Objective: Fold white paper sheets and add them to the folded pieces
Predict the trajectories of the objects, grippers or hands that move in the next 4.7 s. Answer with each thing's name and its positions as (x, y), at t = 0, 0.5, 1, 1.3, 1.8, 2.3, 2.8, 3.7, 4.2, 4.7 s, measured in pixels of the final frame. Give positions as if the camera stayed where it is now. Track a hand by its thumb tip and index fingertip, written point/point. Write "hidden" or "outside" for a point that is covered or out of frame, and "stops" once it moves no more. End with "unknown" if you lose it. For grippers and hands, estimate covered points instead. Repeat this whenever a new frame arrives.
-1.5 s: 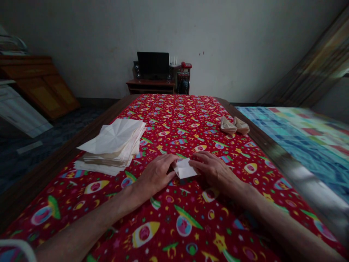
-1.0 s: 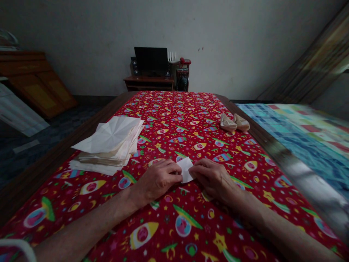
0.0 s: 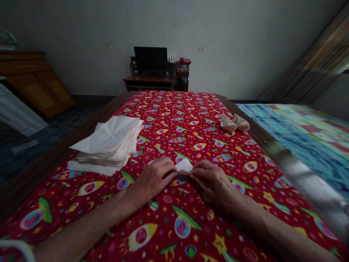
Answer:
folded white paper: (184, 167) (184, 166) (185, 166) (187, 165) (186, 166) (185, 166) (184, 167) (184, 166) (178, 157) (179, 152)
left hand: (177, 172)/(176, 174) (177, 166)/(173, 168) (178, 167)/(180, 160) (186, 188)/(194, 170) (185, 188)/(193, 171) (178, 186)/(185, 170) (167, 179)/(173, 169) (179, 166)/(183, 153) (180, 158)/(181, 152) (180, 155)/(181, 147)
right hand: (193, 176)/(191, 180) (193, 170)/(196, 174) (193, 169)/(196, 174) (193, 169)/(197, 175) (193, 172)/(192, 169) (207, 191)/(189, 175) (209, 189)/(193, 176) (194, 181)/(189, 172) (184, 165)/(179, 161) (185, 160)/(179, 155)

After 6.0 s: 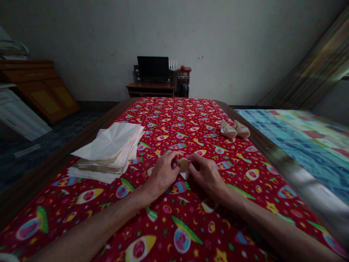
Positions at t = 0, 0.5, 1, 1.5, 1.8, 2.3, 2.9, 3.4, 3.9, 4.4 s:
left hand: (176, 165)/(183, 156) (182, 162)/(184, 160) (180, 169)/(184, 167) (173, 177)/(185, 171) (167, 180)/(186, 168) (161, 183)/(184, 177) (179, 167)/(179, 166) (185, 166)/(184, 169) (182, 180)/(186, 173) (180, 169)/(178, 172)
right hand: (191, 164)/(186, 162) (188, 163)/(187, 161) (192, 170)/(190, 169) (190, 182)/(188, 173) (188, 179)/(186, 170) (191, 186)/(184, 172) (189, 176)/(187, 176) (191, 167)/(188, 167) (191, 170)/(190, 169) (192, 172)/(193, 177)

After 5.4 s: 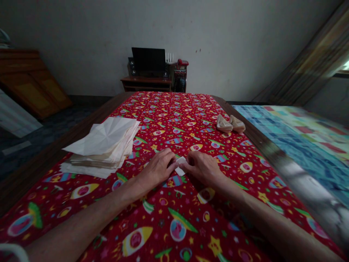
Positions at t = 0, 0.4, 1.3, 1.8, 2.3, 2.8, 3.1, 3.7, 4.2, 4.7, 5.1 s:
right hand: (182, 163)/(189, 165) (187, 166)/(189, 165) (188, 161)/(187, 158) (188, 170)/(188, 174) (188, 168)/(189, 173) (186, 165)/(190, 171) (186, 166)/(190, 171) (186, 166)/(191, 170) (182, 165)/(189, 167) (188, 165)/(193, 167) (189, 167)/(192, 168)

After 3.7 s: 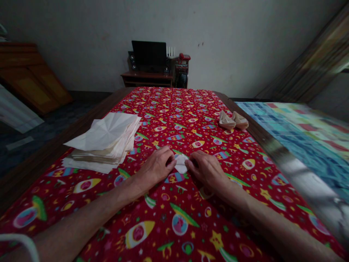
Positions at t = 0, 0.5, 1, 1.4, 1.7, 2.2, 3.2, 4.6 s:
folded white paper: (181, 163) (181, 162) (182, 162) (181, 162) (182, 165) (184, 167) (183, 153) (184, 158)
left hand: (175, 160)/(173, 163) (180, 161)/(173, 162) (176, 160)/(172, 159) (176, 154)/(174, 157) (179, 158)/(177, 161) (184, 158)/(183, 162) (166, 148)/(165, 152) (162, 172)/(180, 161)
right hand: (188, 162)/(192, 166) (184, 161)/(191, 164) (190, 161)/(195, 163) (191, 163)/(194, 164) (190, 161)/(193, 164) (189, 158)/(189, 164) (201, 150)/(201, 155) (192, 183)/(187, 163)

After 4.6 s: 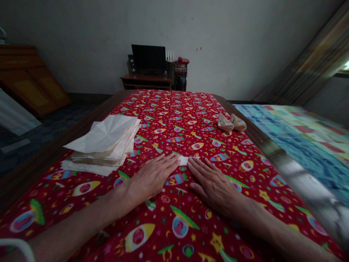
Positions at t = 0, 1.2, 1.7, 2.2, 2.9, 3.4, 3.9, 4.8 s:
folded white paper: (183, 160) (181, 160) (182, 158) (181, 160) (174, 162) (184, 170) (184, 173) (185, 168)
left hand: (162, 174)/(180, 163) (160, 168)/(173, 163) (167, 158)/(174, 153) (172, 160)/(175, 153) (175, 162)/(177, 159) (180, 167)/(179, 168) (177, 170)/(174, 172) (183, 164)/(178, 157)
right hand: (191, 185)/(186, 164) (196, 167)/(192, 167) (198, 164)/(195, 161) (195, 163)/(193, 169) (185, 174)/(184, 176) (187, 168)/(187, 173) (193, 170)/(196, 176) (192, 170)/(192, 162)

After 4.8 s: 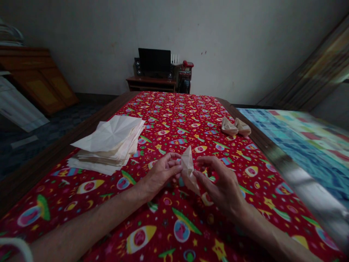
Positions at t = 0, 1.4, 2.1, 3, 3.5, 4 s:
folded white paper: (189, 170) (230, 114) (231, 117) (231, 121) stops
left hand: (187, 166)/(181, 160) (181, 168)/(184, 167) (180, 169)/(184, 168) stops
right hand: (196, 173)/(196, 165) (237, 110)/(236, 116) unknown

